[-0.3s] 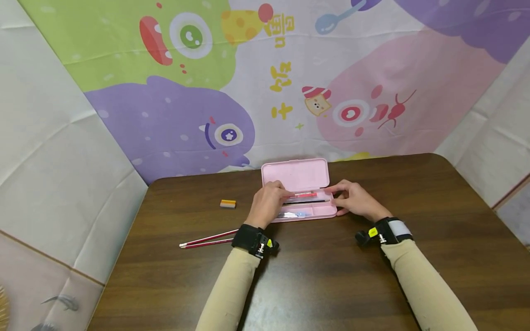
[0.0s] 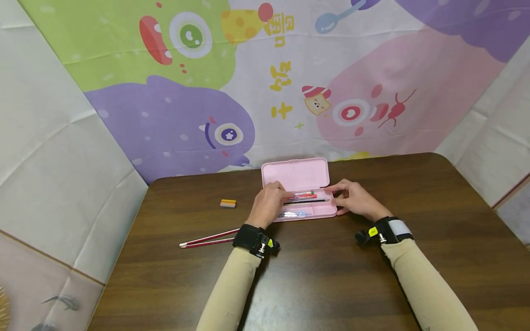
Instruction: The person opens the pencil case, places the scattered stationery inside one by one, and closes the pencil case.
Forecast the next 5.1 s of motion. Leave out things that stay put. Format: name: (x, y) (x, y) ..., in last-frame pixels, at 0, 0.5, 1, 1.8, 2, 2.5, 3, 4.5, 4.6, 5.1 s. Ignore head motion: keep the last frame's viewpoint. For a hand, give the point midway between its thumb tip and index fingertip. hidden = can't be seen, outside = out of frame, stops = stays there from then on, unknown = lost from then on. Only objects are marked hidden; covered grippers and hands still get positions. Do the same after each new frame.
left hand: (285, 194) (285, 194) (285, 195) (287, 188) (283, 190) (264, 196) (246, 203) (201, 229) stops

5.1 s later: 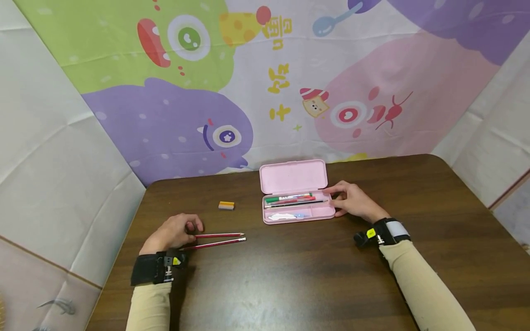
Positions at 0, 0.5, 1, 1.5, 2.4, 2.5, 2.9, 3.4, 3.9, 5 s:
red striped pencil: (211, 235) (212, 233) (211, 232) (211, 218) (215, 205) (216, 204) (222, 194) (237, 194) (260, 193) (289, 185)
left hand: (199, 232) (198, 232) (198, 230) (199, 218) (202, 205) (203, 204) (207, 195) (224, 195) (244, 194) (269, 186)

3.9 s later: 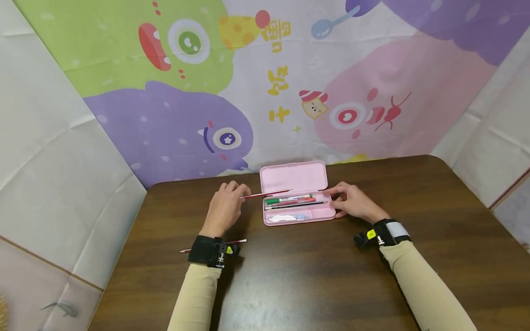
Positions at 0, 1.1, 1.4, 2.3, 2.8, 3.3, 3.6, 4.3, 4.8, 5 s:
red striped pencil: (260, 194) (289, 186) (291, 191) (295, 203) stops
left hand: (244, 195) (269, 187) (273, 191) (279, 203) (279, 203) (280, 199) (281, 190) (268, 198) (248, 206) (237, 205)

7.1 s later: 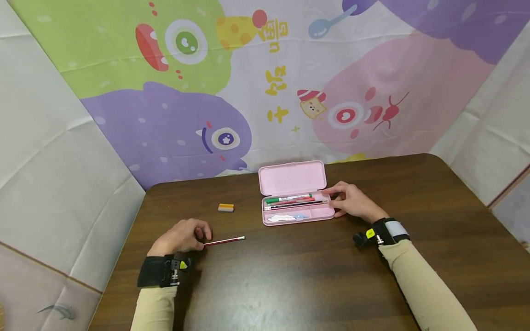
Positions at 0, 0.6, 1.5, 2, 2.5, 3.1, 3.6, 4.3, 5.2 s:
red striped pencil: (212, 243) (211, 243) (214, 215) (216, 215) (210, 203) (224, 203) (235, 198) (257, 196) (280, 188)
left hand: (207, 240) (206, 241) (208, 216) (210, 215) (203, 204) (218, 204) (230, 200) (251, 196) (268, 189)

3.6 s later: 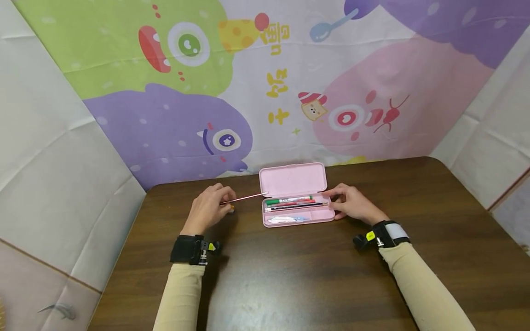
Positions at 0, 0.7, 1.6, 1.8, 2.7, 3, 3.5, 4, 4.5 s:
red striped pencil: (236, 200) (258, 197) (281, 189) (288, 186) (297, 202) stops
left hand: (230, 201) (251, 198) (269, 191) (275, 188) (285, 202) (286, 202) (286, 203) (287, 200) (284, 197)

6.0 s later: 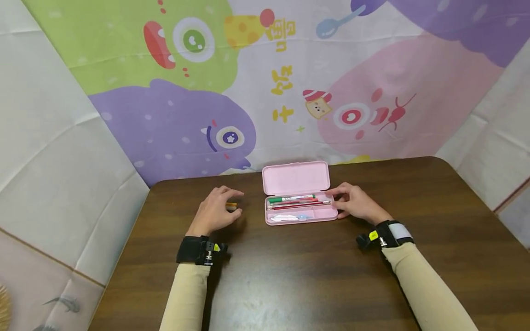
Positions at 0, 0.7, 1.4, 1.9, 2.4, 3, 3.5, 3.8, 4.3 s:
orange and gray eraser: (230, 206) (230, 206) (229, 206) (229, 206) (229, 199) (229, 196) (232, 192) (238, 194) (262, 197)
left hand: (240, 200) (232, 204) (232, 205) (232, 205) (232, 198) (232, 196) (236, 191) (241, 193) (263, 196)

